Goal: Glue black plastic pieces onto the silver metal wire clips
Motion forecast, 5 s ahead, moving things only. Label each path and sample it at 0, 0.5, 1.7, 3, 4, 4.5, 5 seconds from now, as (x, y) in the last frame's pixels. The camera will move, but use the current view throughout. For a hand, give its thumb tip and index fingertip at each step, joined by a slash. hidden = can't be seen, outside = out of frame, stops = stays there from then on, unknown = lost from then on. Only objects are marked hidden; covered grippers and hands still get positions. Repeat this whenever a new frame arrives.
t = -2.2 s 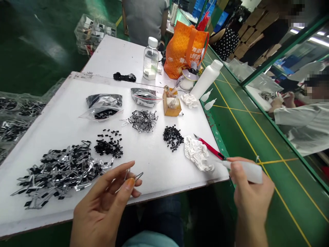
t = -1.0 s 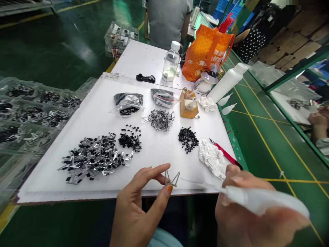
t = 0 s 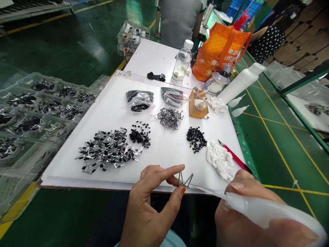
small translucent glue bottle with long nozzle: (265, 213) (263, 210) (268, 210) (277, 210) (272, 209) (268, 208) (269, 208)
left hand: (177, 184)/(187, 167) (177, 183)/(186, 166) (177, 184)/(185, 168) (176, 180)/(183, 165) (175, 179)/(182, 164) stops
right hand: (298, 231)/(230, 190) (292, 229)/(231, 190) (303, 231)/(238, 192) (321, 229)/(254, 194) (310, 224)/(246, 190) (300, 217)/(242, 190) (304, 226)/(245, 196)

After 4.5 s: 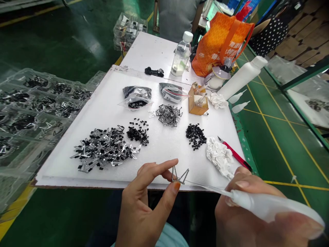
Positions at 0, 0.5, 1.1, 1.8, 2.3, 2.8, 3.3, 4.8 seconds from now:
small translucent glue bottle with long nozzle: (271, 208) (272, 208) (274, 208) (222, 157) (156, 136) (181, 141) (216, 171) (217, 186)
silver wire clip: (180, 177) (180, 177) (179, 177) (177, 178) (168, 191) (164, 184) (166, 170) (178, 175)
small black plastic piece: hidden hidden hidden hidden hidden (164, 143) (205, 165) (201, 176)
left hand: (172, 177)/(179, 160) (172, 178)/(179, 162) (173, 178)/(179, 164) (171, 177)/(176, 164) (162, 189)/(172, 171) (157, 180)/(166, 166) (160, 168)/(165, 155) (167, 178)/(176, 177)
right hand: (306, 218)/(244, 190) (309, 227)/(246, 195) (310, 221)/(246, 189) (220, 150)/(213, 143) (150, 138)/(148, 138) (165, 139)/(166, 138) (207, 164)/(205, 160) (200, 175)/(201, 176)

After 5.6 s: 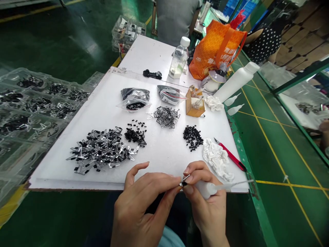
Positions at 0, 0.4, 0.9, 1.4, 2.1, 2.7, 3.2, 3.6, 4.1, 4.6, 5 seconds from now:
small translucent glue bottle with long nozzle: (207, 189) (208, 189) (209, 187) (208, 184) (226, 105) (247, 113) (231, 173) (227, 169) (232, 102) (206, 136) (208, 137)
silver wire clip: (183, 182) (185, 182) (184, 183) (182, 184) (172, 189) (161, 180) (167, 182) (167, 181) (164, 180) (168, 185) (172, 189)
small black plastic piece: (184, 184) (186, 184) (184, 185) (182, 184) (173, 189) (162, 181) (168, 183) (168, 182) (161, 179) (164, 176) (169, 178)
thin metal needle tool: (198, 100) (198, 100) (198, 100) (198, 100) (202, 99) (224, 98) (187, 175) (185, 171) (211, 95) (200, 100) (200, 100)
left hand: (168, 186)/(181, 186) (170, 187)/(183, 189) (170, 187)/(181, 189) (173, 188)/(181, 187) (162, 186)/(172, 194) (153, 181)/(160, 185) (158, 181)/(166, 190) (159, 182)/(166, 190) (154, 179)/(156, 185) (159, 171)/(161, 183) (163, 174)/(164, 185)
right hand: (182, 182)/(184, 185) (184, 181)/(187, 183) (186, 184)/(194, 171) (190, 176)/(187, 180) (214, 95)/(212, 94) (245, 91)/(230, 96) (234, 150)/(219, 160) (230, 149)/(217, 160) (221, 89)/(214, 94) (196, 135)/(196, 133) (196, 135)/(197, 138)

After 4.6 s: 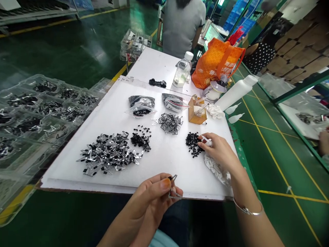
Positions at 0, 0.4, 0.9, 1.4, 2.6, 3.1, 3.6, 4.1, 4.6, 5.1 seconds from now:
small translucent glue bottle with long nozzle: (209, 143) (210, 144) (219, 165) (207, 197) (209, 195) (208, 198) (206, 198) (208, 197) stops
silver wire clip: (174, 187) (177, 192) (175, 178) (173, 175) (177, 178) (180, 181) (182, 184) stops
small black plastic piece: (170, 179) (174, 181) (170, 172) (166, 173) (171, 178) (174, 181) (178, 185) stops
small black plastic piece: hidden hidden (209, 151) (212, 175) (196, 183) (194, 186) (187, 187) (187, 186) (187, 184) (186, 184)
left hand: (166, 174)/(167, 186) (170, 177)/(169, 188) (169, 169)/(165, 169) (174, 173)/(168, 164) (173, 179)/(166, 162) (174, 180)/(165, 166) (176, 185)/(169, 171) stops
right hand: (198, 141)/(198, 140) (199, 141)/(200, 145) (208, 149)/(203, 148) (215, 174)/(211, 175) (195, 186)/(199, 186) (191, 187)/(194, 188) (185, 189)/(188, 191) (187, 188)/(191, 190) (188, 184)/(191, 187) (186, 184)/(195, 178)

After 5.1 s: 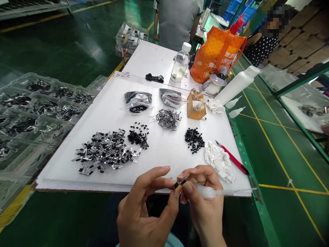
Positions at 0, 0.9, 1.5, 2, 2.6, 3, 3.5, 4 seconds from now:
small translucent glue bottle with long nozzle: (206, 192) (209, 187) (214, 109) (243, 124) (220, 175) (246, 118) (205, 141) (199, 171)
silver wire clip: (180, 183) (181, 183) (164, 173) (155, 171) (159, 172) (154, 167) (161, 169) (176, 179)
small black plastic piece: (176, 185) (175, 185) (157, 172) (148, 172) (151, 174) (149, 167) (157, 171) (173, 179)
small black plastic piece: (183, 182) (184, 183) (167, 175) (160, 171) (164, 172) (160, 168) (165, 174) (178, 184)
thin metal needle tool: (202, 104) (202, 104) (202, 104) (225, 103) (187, 166) (225, 107) (200, 102) (200, 102)
left hand: (172, 186)/(168, 170) (178, 184)/(182, 181) (169, 173)/(167, 173) (163, 168)/(159, 172) (168, 171)/(164, 173) (160, 167)/(159, 168) (165, 174)/(167, 175) (178, 187)/(181, 191)
right hand: (184, 183)/(193, 176) (188, 178)/(186, 181) (201, 103)/(203, 102) (232, 102)/(219, 107) (218, 158)/(211, 164) (240, 102)/(231, 106) (183, 135)/(176, 132) (179, 173)/(177, 177)

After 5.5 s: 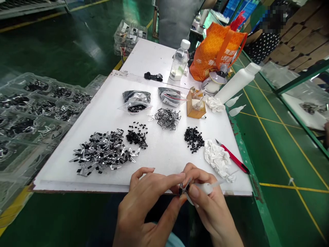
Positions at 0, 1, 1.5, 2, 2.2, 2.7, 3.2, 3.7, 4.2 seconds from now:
small translucent glue bottle with long nozzle: (204, 190) (222, 179) (225, 179) (237, 185) (242, 180) (240, 182) hidden hidden hidden
left hand: (171, 191)/(184, 181) (93, 138)/(88, 130) (156, 116)/(159, 109) (160, 116)/(162, 106) unknown
right hand: (189, 187)/(182, 188) (217, 160)/(210, 160) (223, 160)/(211, 161) (262, 166)/(231, 157) (261, 169)/(242, 156) (248, 173)/(229, 162) (235, 166)/(226, 156) (233, 163)/(223, 153) (234, 172)/(222, 155)

